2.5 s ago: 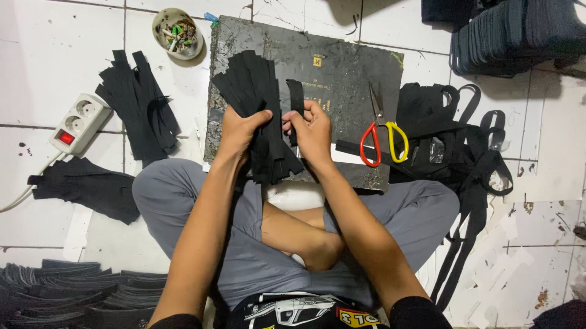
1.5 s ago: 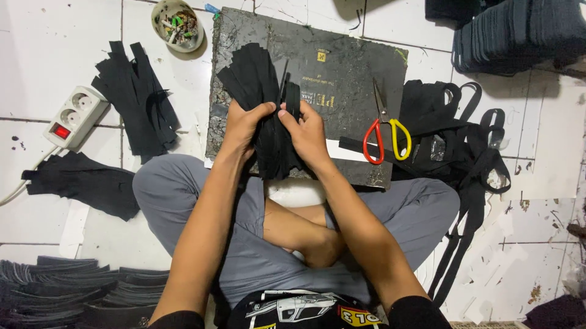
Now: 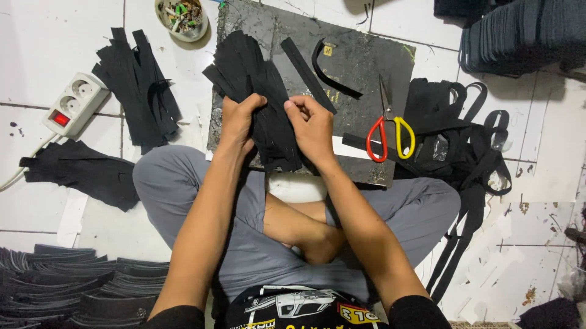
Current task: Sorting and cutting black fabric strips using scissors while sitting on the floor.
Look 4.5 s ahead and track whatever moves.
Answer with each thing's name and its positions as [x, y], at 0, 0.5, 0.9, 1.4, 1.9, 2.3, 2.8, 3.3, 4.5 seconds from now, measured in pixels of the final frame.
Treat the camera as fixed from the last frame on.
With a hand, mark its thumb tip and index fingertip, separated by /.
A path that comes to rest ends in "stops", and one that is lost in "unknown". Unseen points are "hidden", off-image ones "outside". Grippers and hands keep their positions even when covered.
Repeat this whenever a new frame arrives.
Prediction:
black fabric strip: hidden [287, 107] [300, 86] [307, 68] [307, 68] [307, 68] hidden hidden hidden
black fabric strip: hidden hidden hidden hidden [293, 110] [291, 101] [320, 87] [334, 77] [334, 77]
left hand: [265, 100]/[254, 86] [274, 100]/[259, 85] [267, 102]/[256, 90] [266, 102]/[260, 90] [267, 97]/[254, 84] [281, 107]/[265, 90] [270, 100]/[258, 88] stops
right hand: [289, 106]/[287, 103] [284, 106]/[286, 105] [301, 98]/[298, 95] [296, 99]/[298, 90] [289, 104]/[290, 112] [284, 100]/[287, 99] [318, 81]/[317, 82] [295, 89]/[295, 87] [305, 100]/[309, 95]

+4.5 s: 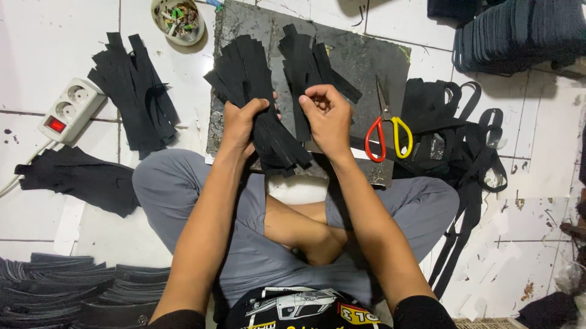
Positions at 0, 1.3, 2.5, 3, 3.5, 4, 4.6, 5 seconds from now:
black fabric strip: hidden [286, 96] [333, 71] [361, 39] [319, 70] [324, 76] [321, 73] hidden
right hand: [304, 100]/[308, 95] [284, 109]/[289, 107] [321, 70]/[318, 82] [357, 42]/[359, 56] [323, 77]/[331, 69] [316, 83]/[320, 75] [276, 110]/[279, 109] [279, 100]/[282, 103]

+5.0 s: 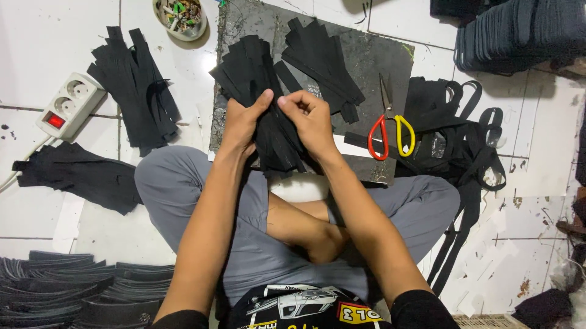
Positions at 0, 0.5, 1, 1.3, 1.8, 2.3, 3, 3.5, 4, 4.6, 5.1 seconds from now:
black fabric strip: [279, 102] [288, 96] [324, 72] hidden hidden hidden hidden hidden hidden hidden hidden
black fabric strip: hidden hidden hidden [273, 108] [282, 101] [326, 79] [340, 69] [340, 69] [340, 69] hidden hidden
black fabric strip: hidden hidden hidden hidden hidden hidden [276, 100] [289, 96] [284, 95] [329, 72] [329, 75]
left hand: [271, 94]/[262, 87] [261, 88]/[257, 88] [261, 99]/[263, 88] [264, 95]/[253, 87] [269, 99]/[251, 87] [265, 95]/[252, 88] [272, 100]/[263, 86] [267, 101]/[263, 92] [268, 104]/[258, 94] [258, 100]/[263, 97] [272, 102]/[259, 96]
right hand: [281, 101]/[284, 104] [286, 101]/[296, 88] [302, 94]/[304, 90] [273, 109]/[275, 101] [277, 105]/[280, 108] [325, 77]/[324, 75] [276, 104]/[281, 102] [293, 96]/[298, 91] [282, 93]/[279, 97] [328, 79]/[336, 60] [276, 97]/[279, 97]

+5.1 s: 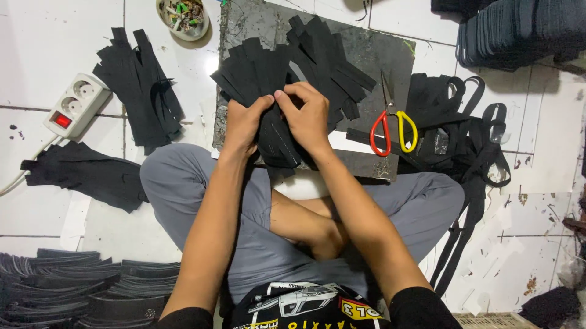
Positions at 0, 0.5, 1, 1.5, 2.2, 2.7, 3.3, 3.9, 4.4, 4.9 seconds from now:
black fabric strip: [279, 93] [278, 93] [282, 88] [287, 88] [339, 79] [318, 78] hidden hidden hidden hidden
black fabric strip: hidden hidden hidden hidden hidden hidden [300, 85] [323, 82] [327, 72] [327, 72]
left hand: [273, 99]/[260, 94] [266, 96]/[257, 90] [269, 95]/[257, 86] [270, 92]/[255, 83] [261, 90]/[262, 86] [264, 96]/[265, 86] [275, 94]/[265, 85] [269, 95]/[268, 91] [264, 99]/[269, 93] [271, 98]/[259, 87]
right hand: [276, 94]/[279, 95] [277, 93]/[279, 98] [284, 85]/[280, 96] [286, 85]/[282, 104] [335, 75]/[338, 64] [322, 73]/[324, 60] [295, 86]/[295, 85] [332, 71]/[328, 76] [325, 69]/[332, 51] [293, 86]/[294, 107]

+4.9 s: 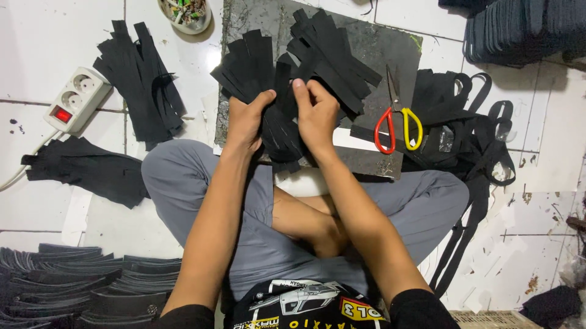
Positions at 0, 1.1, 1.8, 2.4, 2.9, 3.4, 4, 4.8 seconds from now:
black fabric strip: [287, 90] [335, 77] hidden hidden hidden hidden hidden hidden
black fabric strip: hidden hidden [311, 82] [293, 76] [294, 73] [347, 81] [346, 84] hidden
left hand: [275, 95]/[263, 83] [271, 93]/[274, 83] [273, 83]/[263, 85] [271, 89]/[262, 79] [277, 89]/[264, 77] [263, 90]/[265, 87] [269, 94]/[268, 85] [276, 93]/[263, 83]
right hand: [298, 82]/[299, 104] [332, 80]/[344, 55] [309, 81]/[307, 80] [284, 84]/[284, 85] [282, 80]/[284, 87] [358, 62]/[354, 63] [321, 83]/[325, 69] [288, 90]/[292, 92]

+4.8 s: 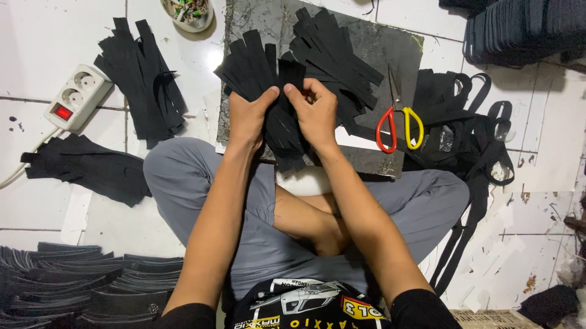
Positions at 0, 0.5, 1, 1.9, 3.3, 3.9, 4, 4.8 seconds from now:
black fabric strip: [291, 91] [341, 79] [349, 71] [349, 71] hidden hidden hidden hidden
black fabric strip: hidden hidden [284, 86] [303, 86] [341, 83] [348, 73] [348, 73] hidden
black fabric strip: hidden hidden hidden hidden hidden [303, 80] [305, 81] [339, 50]
right hand: [288, 87]/[292, 88] [336, 71]/[347, 55] [281, 92]/[281, 87] [288, 86]/[289, 84] [359, 51]/[343, 58] [285, 77]/[289, 81] [284, 76]/[292, 83] [328, 38]/[341, 38]

